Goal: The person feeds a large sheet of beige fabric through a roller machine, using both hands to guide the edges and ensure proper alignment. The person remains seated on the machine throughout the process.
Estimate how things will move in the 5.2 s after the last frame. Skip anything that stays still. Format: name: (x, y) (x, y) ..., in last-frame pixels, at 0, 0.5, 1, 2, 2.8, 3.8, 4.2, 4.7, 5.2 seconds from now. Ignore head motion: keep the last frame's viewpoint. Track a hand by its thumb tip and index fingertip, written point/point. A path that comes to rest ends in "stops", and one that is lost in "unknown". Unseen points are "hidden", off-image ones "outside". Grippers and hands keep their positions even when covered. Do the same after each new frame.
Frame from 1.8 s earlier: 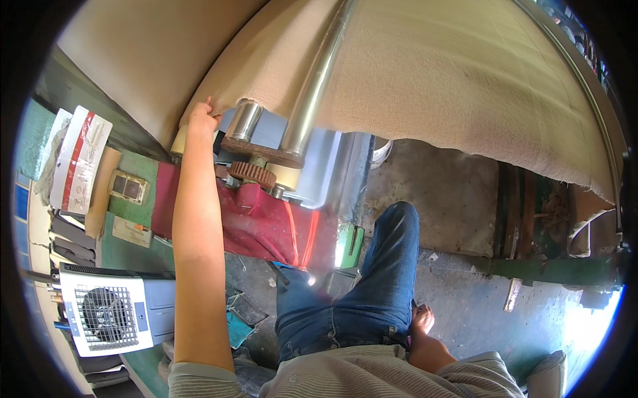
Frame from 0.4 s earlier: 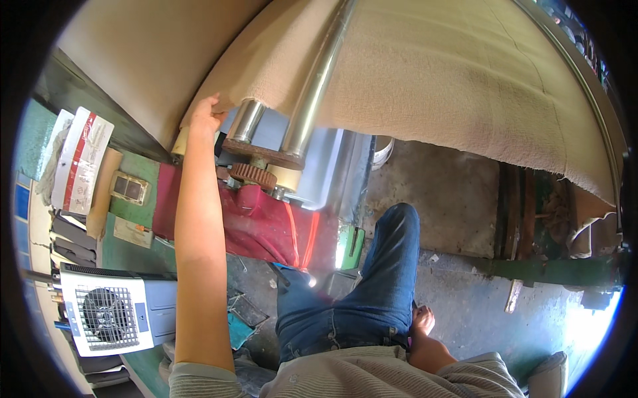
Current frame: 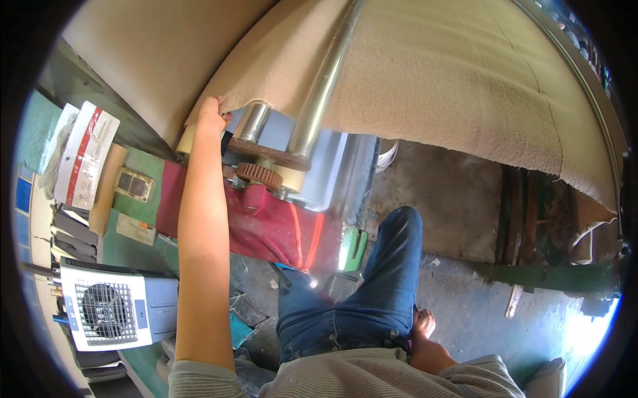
large beige fabric sheet: (414, 75) (412, 73) (417, 79) (423, 78) (420, 73) (390, 61) stops
left hand: (218, 101)/(219, 96) (225, 95)/(229, 90) (221, 99)/(224, 90) (222, 99)/(224, 89) (216, 97)/(216, 89) (218, 105)/(222, 97) (232, 95)/(235, 88) (217, 104)/(220, 97) (219, 101)/(223, 99)

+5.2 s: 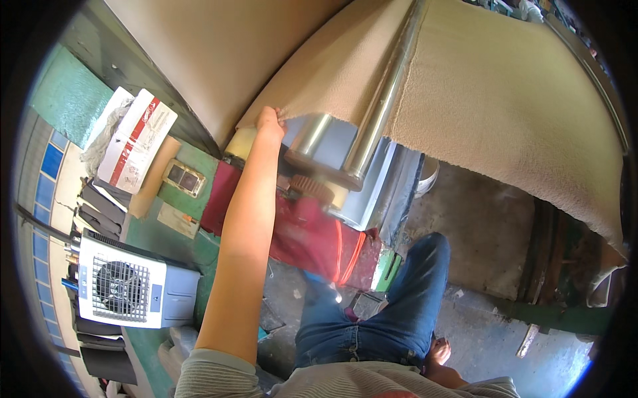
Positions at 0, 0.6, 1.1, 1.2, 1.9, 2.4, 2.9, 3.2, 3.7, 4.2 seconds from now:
left hand: (272, 110)/(277, 109) (277, 107)/(280, 103) (290, 106)/(293, 100) (303, 100)/(310, 94) (255, 124)/(258, 120) (286, 102)/(288, 91) (254, 117)/(254, 117) (265, 117)/(266, 117) (282, 108)/(281, 101) (283, 109)/(281, 108)
right hand: (437, 341)/(438, 344) (438, 342)/(438, 344) (438, 341)/(438, 344) (438, 341)/(439, 344) (438, 340)/(438, 343) (437, 336)/(438, 338) (438, 334)/(439, 337) (437, 334)/(439, 337) (440, 326)/(443, 329) (445, 319)/(447, 322)

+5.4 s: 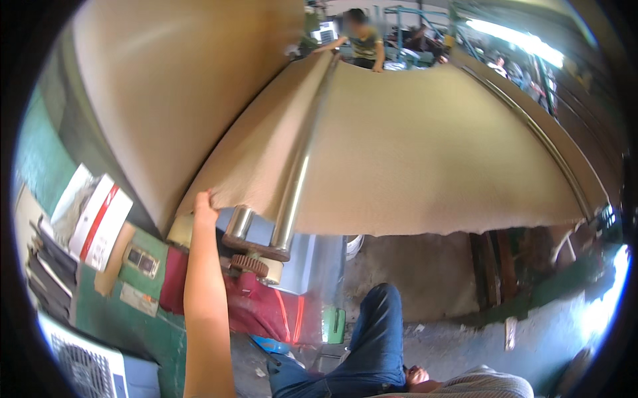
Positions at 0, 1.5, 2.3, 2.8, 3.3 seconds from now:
large beige fabric sheet: (374, 149) (364, 159) (347, 153) (345, 149) (356, 150)
left hand: (214, 188)/(217, 184) (229, 191)/(231, 185) (238, 185)/(239, 179) (227, 185)/(228, 184) (225, 186)/(223, 188)

